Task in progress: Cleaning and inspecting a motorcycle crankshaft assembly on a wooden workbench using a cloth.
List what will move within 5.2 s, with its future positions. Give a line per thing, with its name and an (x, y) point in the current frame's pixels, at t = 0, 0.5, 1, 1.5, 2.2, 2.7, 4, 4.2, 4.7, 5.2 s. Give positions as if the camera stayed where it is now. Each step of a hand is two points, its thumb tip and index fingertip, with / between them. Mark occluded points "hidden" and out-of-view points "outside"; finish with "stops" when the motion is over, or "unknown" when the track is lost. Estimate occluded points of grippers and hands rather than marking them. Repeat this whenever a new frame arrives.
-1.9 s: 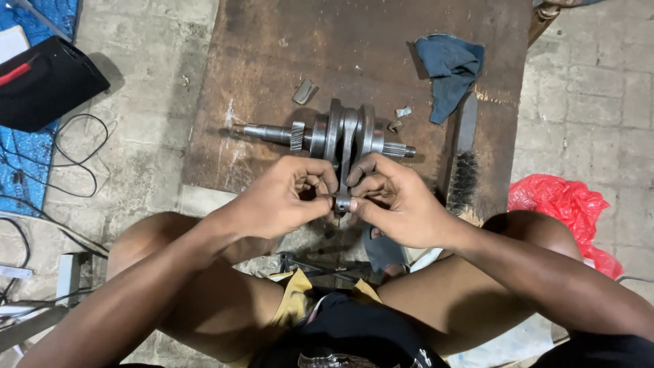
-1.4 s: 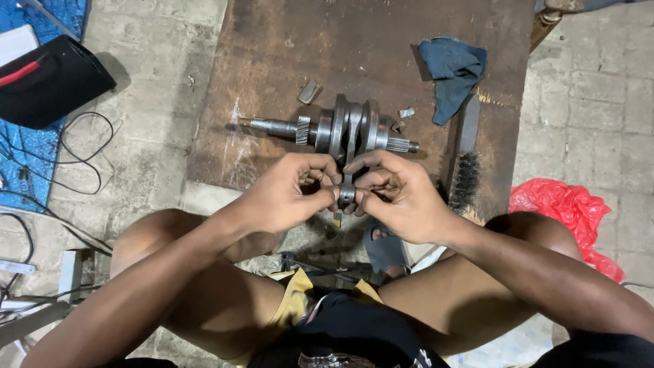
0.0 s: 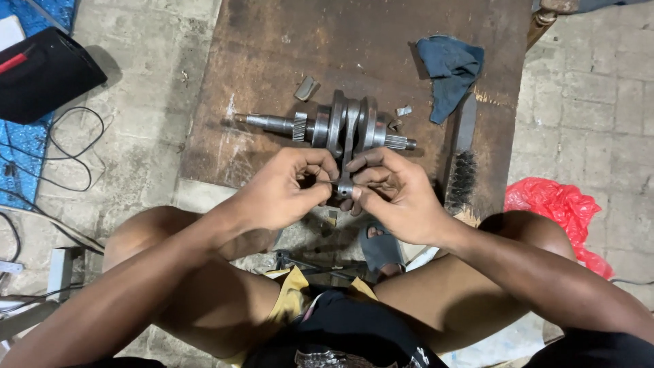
steel crankshaft with connecting rod: (347, 130) (346, 129) (347, 129) (349, 130) (337, 136) (346, 141) (353, 147) (352, 150) (354, 147) (350, 144)
small piece of sandpaper: hidden hidden (372, 163) (377, 165) (380, 140) (381, 124) (385, 131) (386, 132) (388, 131) (381, 124)
left hand: (324, 190)/(338, 191) (330, 189)/(337, 193) (343, 180)/(346, 186) (353, 178)/(347, 157) (373, 92)/(368, 96) (368, 77)/(380, 64) (387, 93)/(388, 103) (384, 89)/(390, 105) (388, 90)/(389, 104) (378, 75)/(382, 93)
right hand: (357, 190)/(352, 169) (361, 191)/(352, 171) (389, 161)/(382, 158) (386, 166)/(381, 162) (380, 163)/(378, 155) (394, 138)/(383, 129) (403, 179)/(390, 167) (393, 159)/(385, 148) (397, 153)/(391, 146) (373, 171)/(382, 135)

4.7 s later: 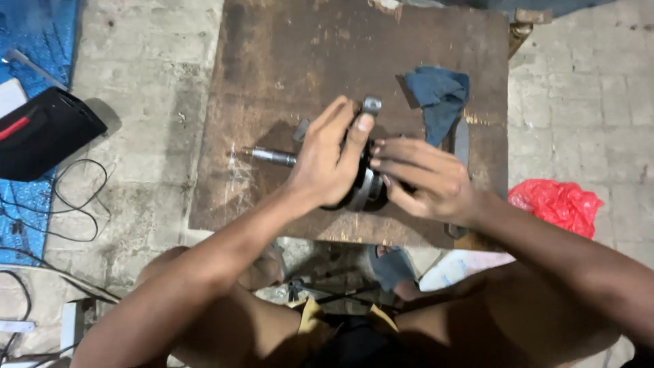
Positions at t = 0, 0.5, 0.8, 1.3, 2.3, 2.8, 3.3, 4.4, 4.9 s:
steel crankshaft with connecting rod: (342, 172) (339, 169) (340, 170) (345, 153) (351, 136) (347, 147) (345, 146) stops
small piece of sandpaper: (373, 153) (365, 148) (370, 146) (382, 125) (380, 114) (372, 129) (371, 143) (372, 140) (367, 128)
left hand: (366, 120)/(370, 130) (357, 107)/(363, 120) (361, 109)/(363, 121) (365, 112)/(370, 107) (391, 170)/(349, 89) (375, 178)/(351, 98) (380, 185)/(352, 101) (371, 194)/(351, 107) (374, 194)/(350, 106)
right hand: (383, 172)/(377, 166) (363, 190)/(367, 157) (363, 198)/(370, 151) (355, 186)/(381, 127) (407, 149)/(377, 145) (377, 175)/(365, 176) (391, 165)/(372, 157) (385, 191)/(367, 181) (390, 182)/(365, 172)

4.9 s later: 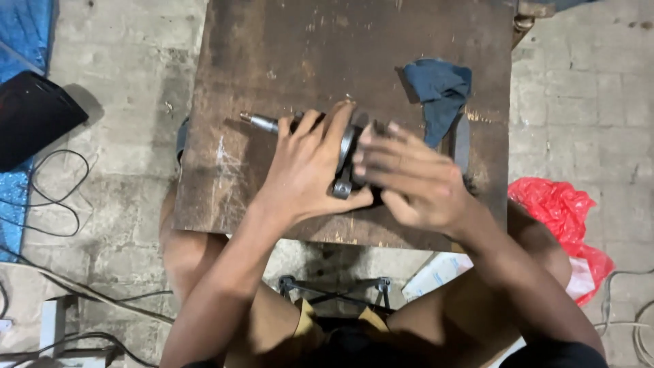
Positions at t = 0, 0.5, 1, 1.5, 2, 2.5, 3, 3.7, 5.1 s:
steel crankshaft with connecting rod: (337, 149) (343, 153) (340, 154) (336, 161) stops
small piece of sandpaper: (364, 129) (372, 130) (371, 130) hidden hidden hidden (361, 145) hidden hidden
left hand: (369, 196)/(347, 105) (375, 192)/(352, 108) (332, 191)/(345, 105) (354, 141)/(352, 125) (351, 139)/(354, 122) (350, 136)/(354, 121) (349, 134)/(355, 121) (347, 133)/(354, 119) (343, 131)/(356, 121)
right hand: (385, 184)/(360, 174) (401, 173)/(378, 149) (400, 163)/(382, 136) (380, 158)/(368, 157) (371, 175)/(361, 164) (373, 176)/(367, 167) (365, 191)/(354, 187) (377, 158)/(371, 154) (367, 146)/(363, 135)

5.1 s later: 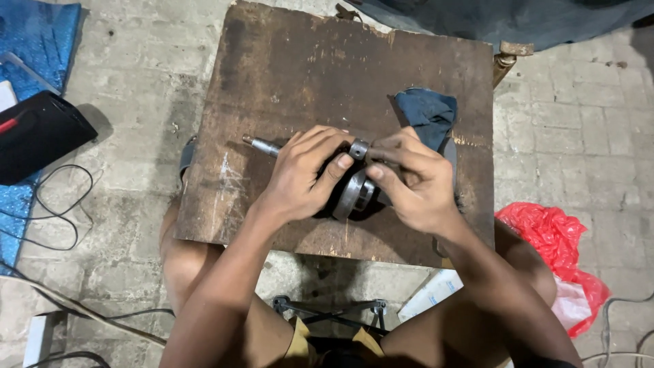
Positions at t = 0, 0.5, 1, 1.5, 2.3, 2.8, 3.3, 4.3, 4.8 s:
right hand: (369, 167)/(365, 156) (368, 165)/(360, 157) (378, 170)/(365, 160) (374, 169)/(355, 157) (370, 173)/(358, 155) (373, 163)/(365, 161) (380, 162)/(371, 159) (385, 160)/(374, 160) (371, 167)/(366, 163)

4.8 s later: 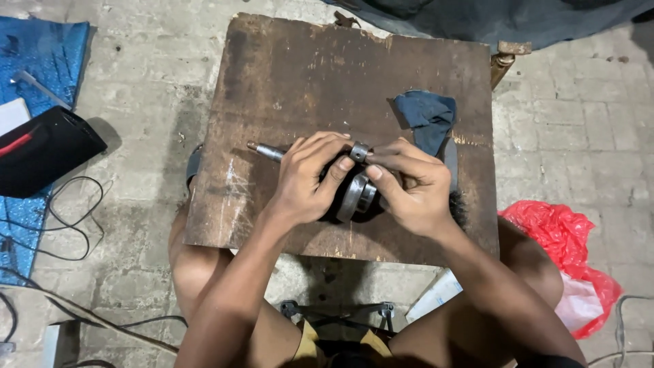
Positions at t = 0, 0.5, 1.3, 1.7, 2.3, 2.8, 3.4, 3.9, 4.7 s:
right hand: (369, 167)/(365, 164) (370, 172)/(362, 160) (374, 178)/(368, 165) (374, 181)/(366, 161) (377, 174)/(365, 161) (376, 165)/(360, 161) (385, 166)/(364, 168) (383, 169)/(360, 163) (364, 189)/(347, 175)

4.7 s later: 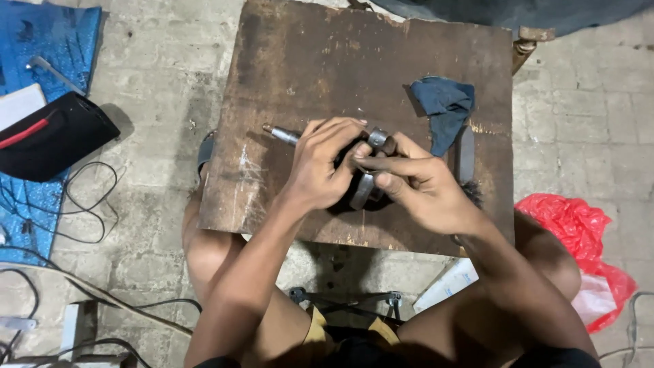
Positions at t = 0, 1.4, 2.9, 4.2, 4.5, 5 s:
left hand: (364, 143)/(367, 141) (359, 143)/(367, 139) (370, 129)/(371, 135) (376, 123)/(371, 115) (375, 120)/(373, 112) (381, 117)/(363, 107)
right hand: (378, 178)/(361, 164) (385, 166)/(385, 162) (371, 190)/(370, 187) (363, 201)/(365, 202) (370, 186)/(385, 192) (371, 173)/(383, 178)

